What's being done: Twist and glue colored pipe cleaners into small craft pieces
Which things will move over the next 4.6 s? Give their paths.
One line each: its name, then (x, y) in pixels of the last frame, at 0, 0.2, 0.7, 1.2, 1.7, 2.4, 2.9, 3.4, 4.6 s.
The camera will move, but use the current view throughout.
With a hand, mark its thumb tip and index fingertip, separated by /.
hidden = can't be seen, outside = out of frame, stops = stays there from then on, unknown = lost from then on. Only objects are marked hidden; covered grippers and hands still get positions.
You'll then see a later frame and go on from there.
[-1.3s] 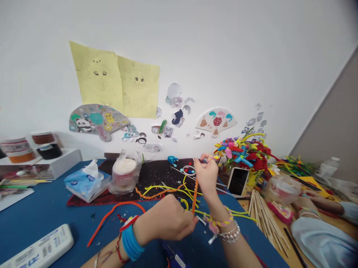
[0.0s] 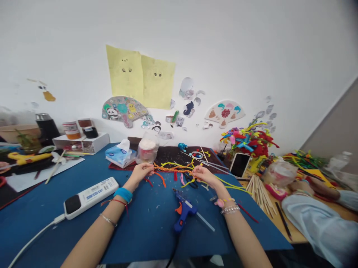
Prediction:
twisted orange pipe cleaner: (173, 170) (173, 169) (172, 165) (171, 164) (169, 171) (164, 174) (171, 167) (173, 170) (173, 175)
left hand: (154, 169)/(154, 168) (151, 166)/(151, 165) (146, 164)/(147, 163) (144, 161)/(144, 163) (140, 158)/(140, 166) (137, 159)/(140, 161) (144, 161)/(143, 164) (147, 165)/(144, 166) (151, 167)/(148, 165)
right hand: (193, 175)/(195, 174) (194, 176)/(197, 173) (195, 170)/(199, 169) (198, 163)/(203, 166) (198, 164)/(203, 167) (190, 168)/(197, 170) (202, 163)/(201, 162) (203, 163)/(202, 161) (199, 166)/(200, 165)

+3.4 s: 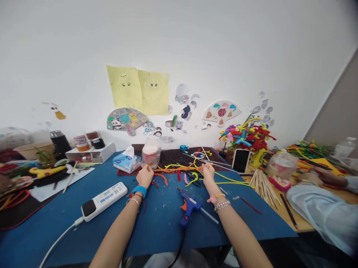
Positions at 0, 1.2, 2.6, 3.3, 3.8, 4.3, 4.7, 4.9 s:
twisted orange pipe cleaner: (176, 167) (176, 167) (179, 165) (179, 165) (175, 161) (183, 165) (184, 164) (178, 162)
left hand: (151, 168)/(149, 169) (155, 169)/(152, 168) (170, 170)/(174, 167) (162, 170)/(161, 174) (153, 164)/(155, 164) (164, 170)/(162, 176) (163, 167)/(161, 173) (155, 164)/(155, 170)
right hand: (203, 161)/(203, 160) (201, 164)/(202, 164) (198, 155)/(197, 155) (204, 155)/(202, 155) unknown

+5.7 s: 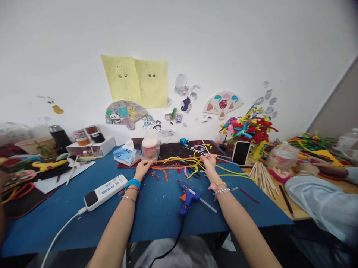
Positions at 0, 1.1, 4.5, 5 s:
left hand: (153, 161)/(152, 162) (152, 164)/(152, 164) (153, 161)/(149, 151) (153, 162)/(148, 151)

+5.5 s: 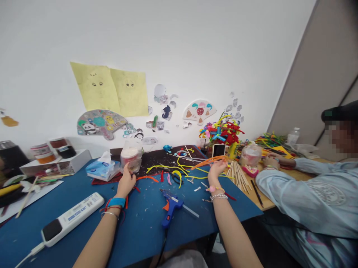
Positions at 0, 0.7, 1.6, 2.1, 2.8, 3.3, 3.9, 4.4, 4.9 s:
twisted orange pipe cleaner: hidden (201, 152) (241, 168) (238, 156) (233, 137) (152, 138) (158, 155) (164, 156) (170, 162)
twisted orange pipe cleaner: hidden (201, 150) (241, 167) (238, 154) (233, 135) (153, 137) (158, 154) (164, 155) (170, 162)
left hand: (134, 175)/(129, 163) (134, 175)/(129, 163) (134, 176)/(129, 164) (134, 176)/(129, 164) (144, 165)/(142, 155) (175, 153)/(176, 155) (151, 141)/(152, 142) (148, 144)/(149, 147) (162, 165)/(162, 168)

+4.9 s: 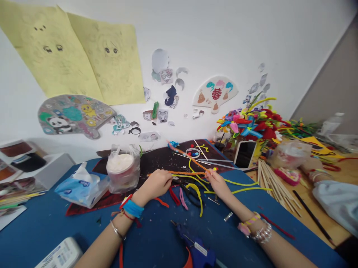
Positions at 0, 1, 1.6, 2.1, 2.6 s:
twisted orange pipe cleaner: (182, 174) (176, 200) (181, 179) (183, 191) (175, 183)
twisted orange pipe cleaner: (182, 173) (178, 184) (181, 175) (182, 190) (175, 180)
left hand: (172, 180)/(172, 186) (183, 175)/(189, 175) (181, 180)/(182, 186) (191, 194)/(189, 201) (168, 191)/(160, 193)
right hand: (207, 173)/(206, 178) (210, 171)/(207, 177) (208, 175)/(201, 174) (206, 183)/(197, 173) (207, 181)/(202, 179)

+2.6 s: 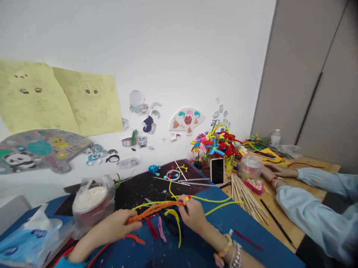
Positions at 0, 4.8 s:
twisted orange pipe cleaner: (150, 213) (158, 203)
twisted orange pipe cleaner: (150, 209) (155, 197)
left hand: (141, 223)/(134, 227) (125, 189)/(127, 191)

